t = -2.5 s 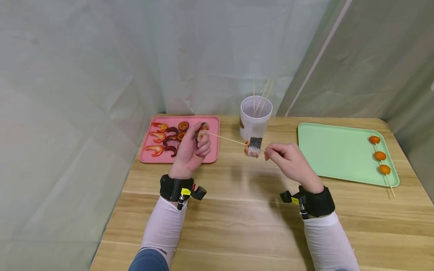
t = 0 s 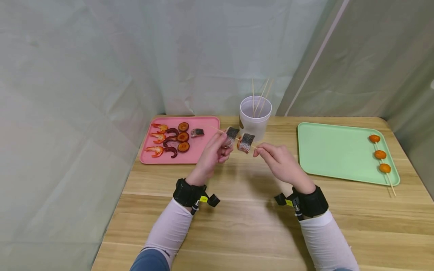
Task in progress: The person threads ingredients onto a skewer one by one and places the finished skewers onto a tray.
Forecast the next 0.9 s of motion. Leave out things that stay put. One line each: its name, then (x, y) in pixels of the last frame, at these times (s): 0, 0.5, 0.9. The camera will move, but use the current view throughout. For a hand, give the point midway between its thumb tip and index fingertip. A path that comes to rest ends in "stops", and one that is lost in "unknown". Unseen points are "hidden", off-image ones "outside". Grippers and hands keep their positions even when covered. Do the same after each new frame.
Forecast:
left hand: (220, 136) (207, 131) (195, 127)

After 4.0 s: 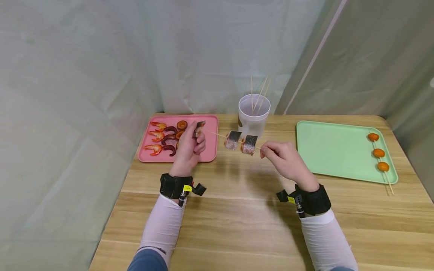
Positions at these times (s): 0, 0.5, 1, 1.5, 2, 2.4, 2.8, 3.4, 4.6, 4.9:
bamboo skewer: (235, 140) (235, 140) (234, 140) (234, 140) (234, 141) (234, 141) (233, 141) (255, 142) (362, 152) (364, 155)
fish piece: (249, 145) (249, 144) (248, 145) (248, 145) (248, 145) (247, 145) (245, 145) (267, 147) (367, 158) (368, 161)
fish piece: (232, 140) (232, 140) (232, 140) (232, 141) (231, 140) (230, 140) (229, 141) (251, 139) (360, 146) (363, 150)
fish piece: (199, 128) (200, 128) (201, 128) (206, 129) (212, 131) (213, 132) (212, 133) (234, 130) (354, 133) (359, 139)
left hand: (191, 123) (192, 124) (193, 125) (197, 124) (205, 129) (206, 130) (204, 130) (195, 129) stops
right hand: (255, 152) (255, 152) (255, 153) (254, 154) (253, 154) (252, 154) (251, 155) (272, 157) (363, 170) (366, 173)

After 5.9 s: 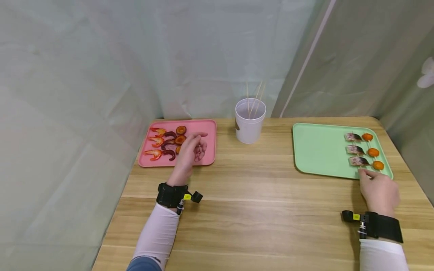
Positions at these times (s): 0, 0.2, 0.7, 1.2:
left hand: (195, 135) (195, 135) (195, 134) (216, 122)
right hand: (359, 171) (358, 171) (360, 171) (310, 148)

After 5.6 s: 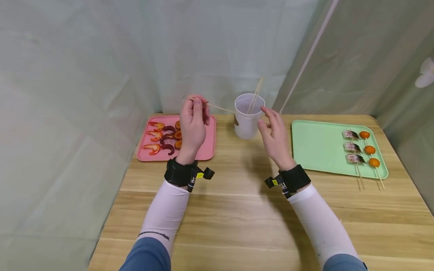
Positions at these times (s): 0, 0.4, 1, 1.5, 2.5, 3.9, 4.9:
bamboo skewer: hidden (221, 124) (230, 133) (235, 133) (241, 129) (240, 130) (232, 135)
round brown mushroom: (178, 145) (178, 145) (178, 145) (178, 145) (178, 145) (178, 139) (201, 130)

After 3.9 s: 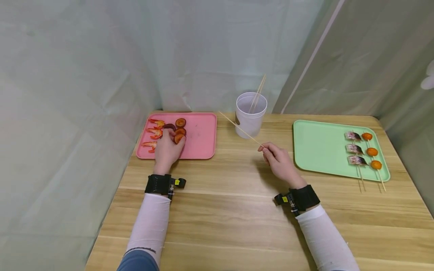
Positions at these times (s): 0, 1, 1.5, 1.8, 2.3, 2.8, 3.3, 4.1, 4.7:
bamboo skewer: (241, 129) (234, 134) (231, 138) (233, 140) (232, 141) (232, 140) (230, 140) stops
round brown mushroom: (179, 139) (203, 130) (203, 129) (202, 128) (203, 128) (213, 131) (239, 147) (243, 150) (245, 151)
left hand: (172, 136) (195, 124) (197, 123) (196, 123) (196, 122) (206, 127) (234, 143) (239, 146) (239, 147)
right hand: (254, 150) (248, 154) (250, 155) (250, 156) (251, 157) (249, 157) (245, 158) stops

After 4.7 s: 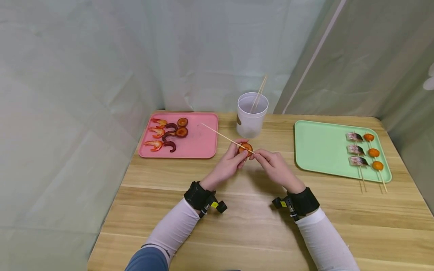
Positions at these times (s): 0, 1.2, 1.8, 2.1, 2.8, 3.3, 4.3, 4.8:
round brown mushroom: (182, 132) (182, 132) (182, 132) (183, 133) (183, 132) (183, 131) (179, 124) (198, 128)
left hand: (240, 146) (199, 131) (167, 125) (171, 126) (176, 130) (176, 130) (174, 122) (191, 121)

